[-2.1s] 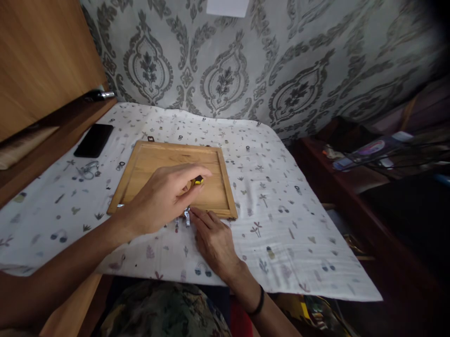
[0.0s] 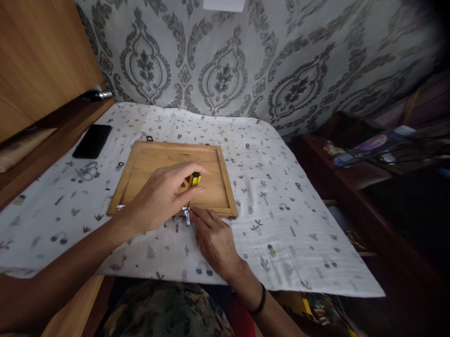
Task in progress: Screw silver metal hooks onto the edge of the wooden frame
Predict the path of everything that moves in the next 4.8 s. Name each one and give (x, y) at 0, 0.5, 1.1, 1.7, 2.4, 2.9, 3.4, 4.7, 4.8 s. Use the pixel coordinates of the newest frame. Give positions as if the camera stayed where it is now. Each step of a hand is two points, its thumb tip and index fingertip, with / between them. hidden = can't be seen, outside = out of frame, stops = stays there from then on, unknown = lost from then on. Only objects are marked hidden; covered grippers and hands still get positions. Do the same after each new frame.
yellow and black screwdriver: (193, 186) (192, 186) (174, 174) (153, 187) stops
left hand: (200, 186)/(204, 177) (199, 181)/(207, 174) (178, 162)/(170, 159) (120, 161)/(124, 167) (104, 171)/(102, 166) (71, 157)/(75, 158) unknown

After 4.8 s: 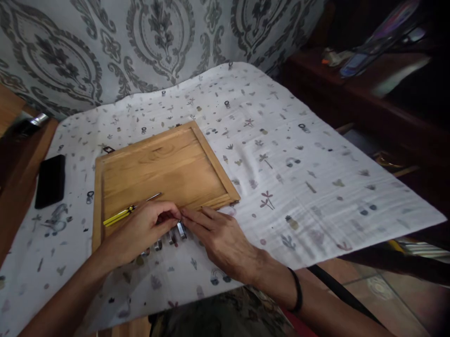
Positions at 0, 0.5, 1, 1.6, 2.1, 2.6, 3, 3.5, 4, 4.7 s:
left hand: (179, 219)/(180, 224) (181, 218)/(177, 225) (180, 220)/(175, 223) (179, 219)/(178, 223) (179, 217)/(177, 225) (181, 218)/(179, 224) (176, 216)/(180, 221) (177, 243)/(181, 226) (174, 237)/(179, 224) (181, 241)/(185, 226)
right hand: (199, 227)/(179, 218) (199, 228)/(180, 220) (193, 231)/(180, 220) (196, 232)/(180, 219) (194, 230)/(180, 219) (196, 230)/(179, 219) (197, 230)/(180, 219) (192, 232)/(180, 220) stops

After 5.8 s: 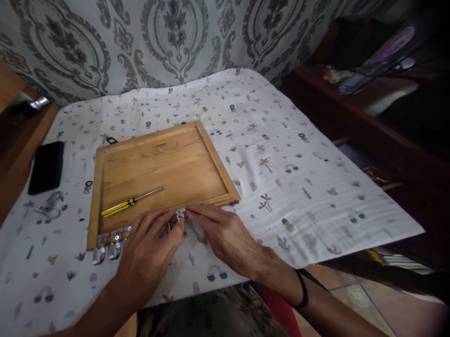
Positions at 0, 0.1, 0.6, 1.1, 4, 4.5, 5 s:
left hand: (178, 231)/(183, 224) (178, 231)/(183, 224) (178, 231)/(184, 222) (120, 205)/(128, 196) unknown
right hand: (203, 222)/(184, 212) (204, 222)/(184, 212) (194, 225)/(183, 216) (196, 222)/(185, 218) (193, 223)/(186, 219) stops

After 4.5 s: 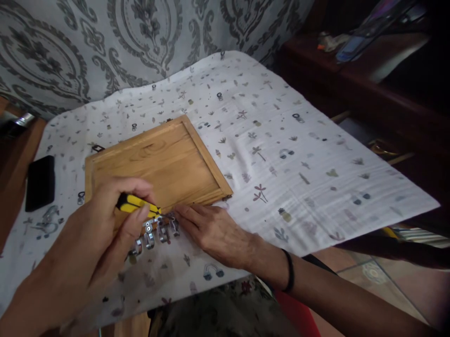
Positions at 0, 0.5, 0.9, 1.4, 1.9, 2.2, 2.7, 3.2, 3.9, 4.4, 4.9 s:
yellow and black screwdriver: hidden hidden (141, 215) (141, 220) (137, 223) (135, 218) (137, 215) (139, 219) (135, 209) (136, 216) (127, 223)
right hand: (184, 225)/(177, 220) (182, 225)/(179, 221) (183, 226)/(180, 223) (183, 226)/(179, 222) (184, 225)/(173, 217) (185, 226)/(174, 217) (185, 226)/(175, 219) (186, 226)/(175, 218) (187, 222)/(173, 217) (195, 220)/(174, 215) (195, 221)/(173, 216)

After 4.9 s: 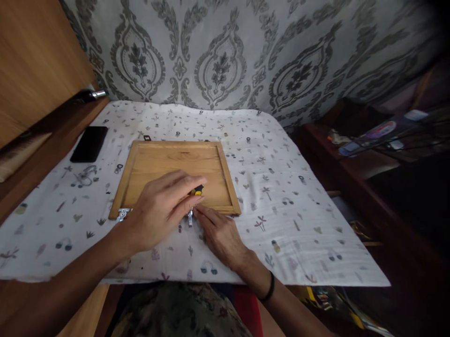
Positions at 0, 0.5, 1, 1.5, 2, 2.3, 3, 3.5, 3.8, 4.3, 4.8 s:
yellow and black screwdriver: (196, 195) (200, 193) (195, 191) (196, 190) (197, 189) (212, 192) (211, 197) (210, 201) (209, 202) (216, 202) (212, 204)
left hand: (199, 194)/(209, 184) (205, 195)/(210, 184) (200, 192)/(207, 183) (193, 186)/(208, 177) (211, 171)/(197, 193) (233, 179)/(221, 182) (241, 186)/(231, 199) (233, 168)/(221, 190) (232, 167)/(222, 186) (239, 168)/(222, 194) (233, 164)/(218, 184)

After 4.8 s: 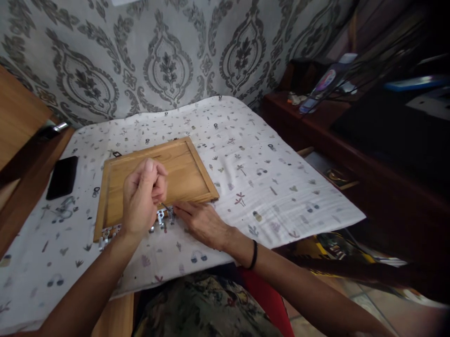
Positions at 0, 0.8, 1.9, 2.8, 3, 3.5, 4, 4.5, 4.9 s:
left hand: (158, 156)/(165, 178) (163, 159)/(170, 182) (163, 157)/(167, 179) (147, 158)/(157, 187) (148, 160)/(158, 188) (151, 159)/(159, 190) (184, 175)/(181, 197) (161, 159)/(165, 179) (171, 160)/(172, 183)

